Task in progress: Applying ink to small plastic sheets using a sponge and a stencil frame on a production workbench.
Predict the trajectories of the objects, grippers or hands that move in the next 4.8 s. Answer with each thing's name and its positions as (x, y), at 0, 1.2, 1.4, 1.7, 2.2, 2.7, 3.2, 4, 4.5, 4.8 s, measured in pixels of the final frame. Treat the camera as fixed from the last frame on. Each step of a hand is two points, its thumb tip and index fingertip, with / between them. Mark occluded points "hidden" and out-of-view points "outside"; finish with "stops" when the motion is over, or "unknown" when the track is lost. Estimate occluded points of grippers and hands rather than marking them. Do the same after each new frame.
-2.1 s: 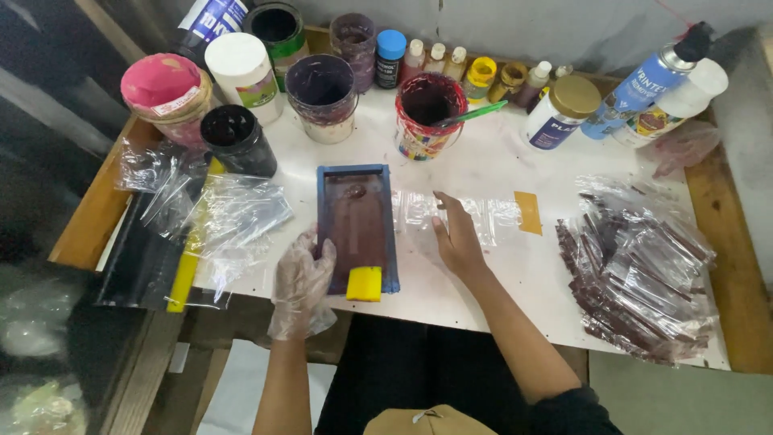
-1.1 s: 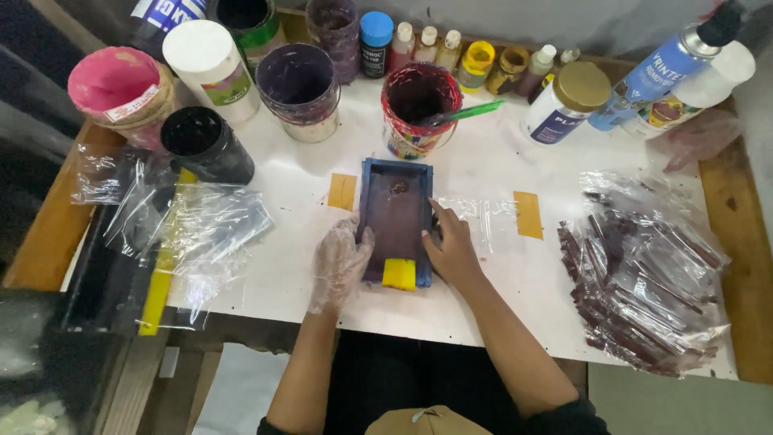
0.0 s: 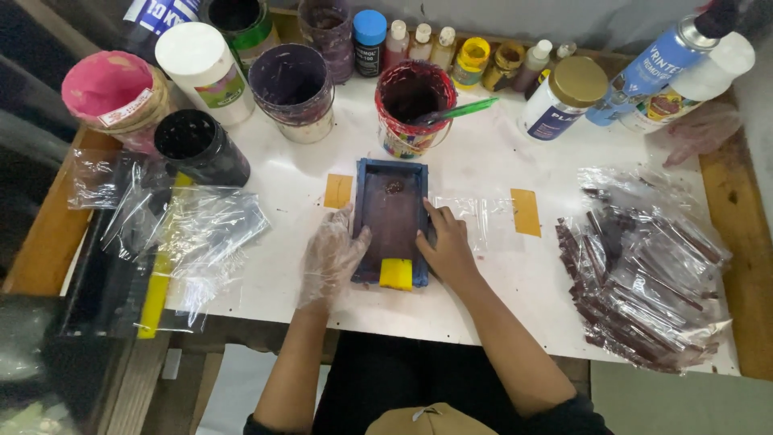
yellow sponge: (396, 273) (397, 273) (395, 274) (402, 257) (397, 186) (415, 197) (402, 202) (395, 226) (396, 207) (395, 225)
left hand: (369, 232)/(357, 208) (363, 225)/(367, 192) stops
right hand: (418, 235)/(422, 203) (395, 285)/(402, 242) (386, 304)/(385, 265) (398, 265)/(401, 253) (391, 191)/(398, 187) (412, 192)/(418, 186) (401, 208)/(401, 201) (392, 234)/(395, 229) (395, 215)/(397, 213) (398, 228)/(400, 228)

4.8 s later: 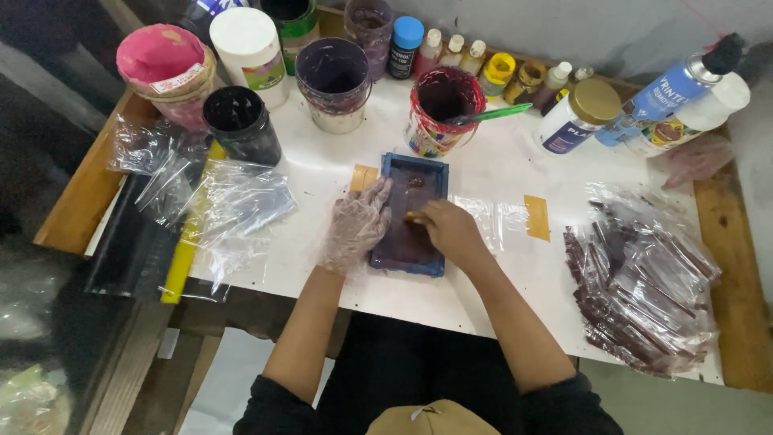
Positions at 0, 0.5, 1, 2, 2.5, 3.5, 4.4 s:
yellow sponge: (414, 217) (414, 235) (420, 191) (412, 227) (412, 237) (414, 225) (413, 215)
right hand: (419, 219)/(420, 219) (414, 234)/(418, 234) (424, 199)/(421, 189) (418, 228)/(416, 226) (419, 237)/(416, 231) (418, 229)/(417, 228) (418, 221)/(417, 220)

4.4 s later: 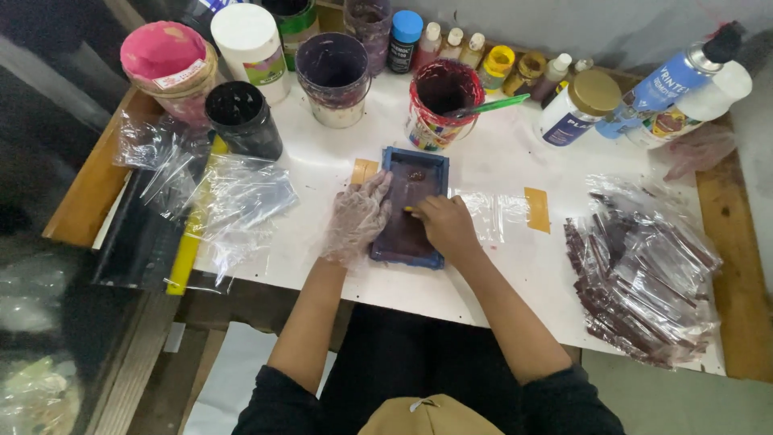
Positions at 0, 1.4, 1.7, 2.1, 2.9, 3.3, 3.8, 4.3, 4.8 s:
yellow sponge: (413, 209) (416, 235) (415, 208) (414, 210) (419, 182) (412, 183) (416, 212) stops
right hand: (418, 215)/(417, 214) (423, 236)/(420, 233) (421, 212)/(420, 212) (421, 213)/(418, 213) (424, 185)/(423, 185) (411, 188)/(415, 189) (417, 212)/(420, 212) (419, 208)/(419, 207) (420, 216)/(417, 214)

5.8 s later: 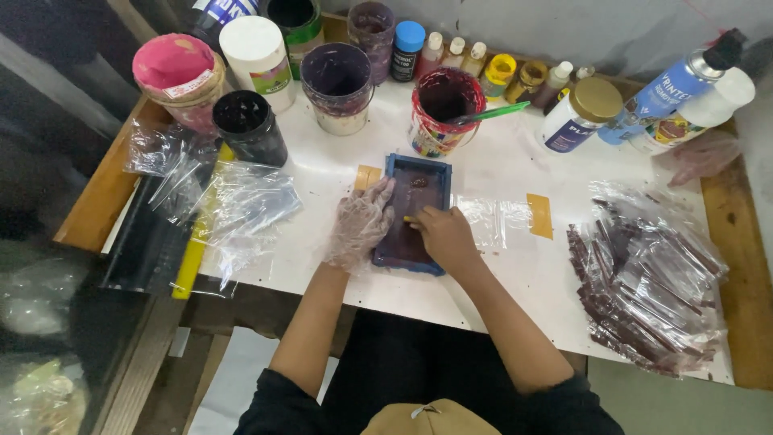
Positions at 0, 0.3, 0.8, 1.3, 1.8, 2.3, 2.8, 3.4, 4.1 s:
yellow sponge: (412, 220) (415, 237) (416, 240) (417, 208) (419, 197) (418, 190) (419, 188) (419, 213) (417, 237)
right hand: (419, 227)/(417, 225) (424, 239)/(421, 236) (425, 240)/(423, 240) (421, 213)/(418, 211) (422, 203)/(421, 202) (425, 197)/(419, 194) (424, 195)/(421, 192) (426, 220)/(422, 216) (424, 241)/(420, 239)

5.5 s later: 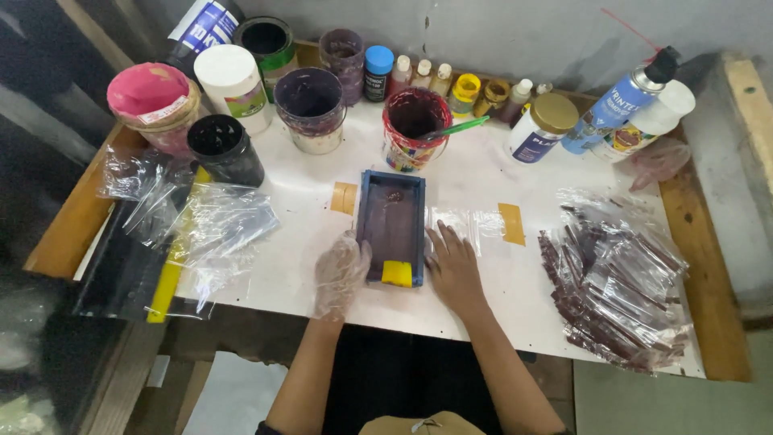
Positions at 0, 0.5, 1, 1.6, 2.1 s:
blue stencil frame: (391, 228) (386, 224) (323, 228) (315, 232) (313, 231)
left hand: (368, 259)/(370, 241) (361, 244)/(354, 241) (300, 254)/(290, 257) (292, 258)/(283, 261) (288, 255)/(280, 257)
right hand: (427, 258)/(427, 230) (425, 258)/(425, 234) (430, 259)/(422, 240) (394, 250)/(390, 224) (367, 236)/(369, 214)

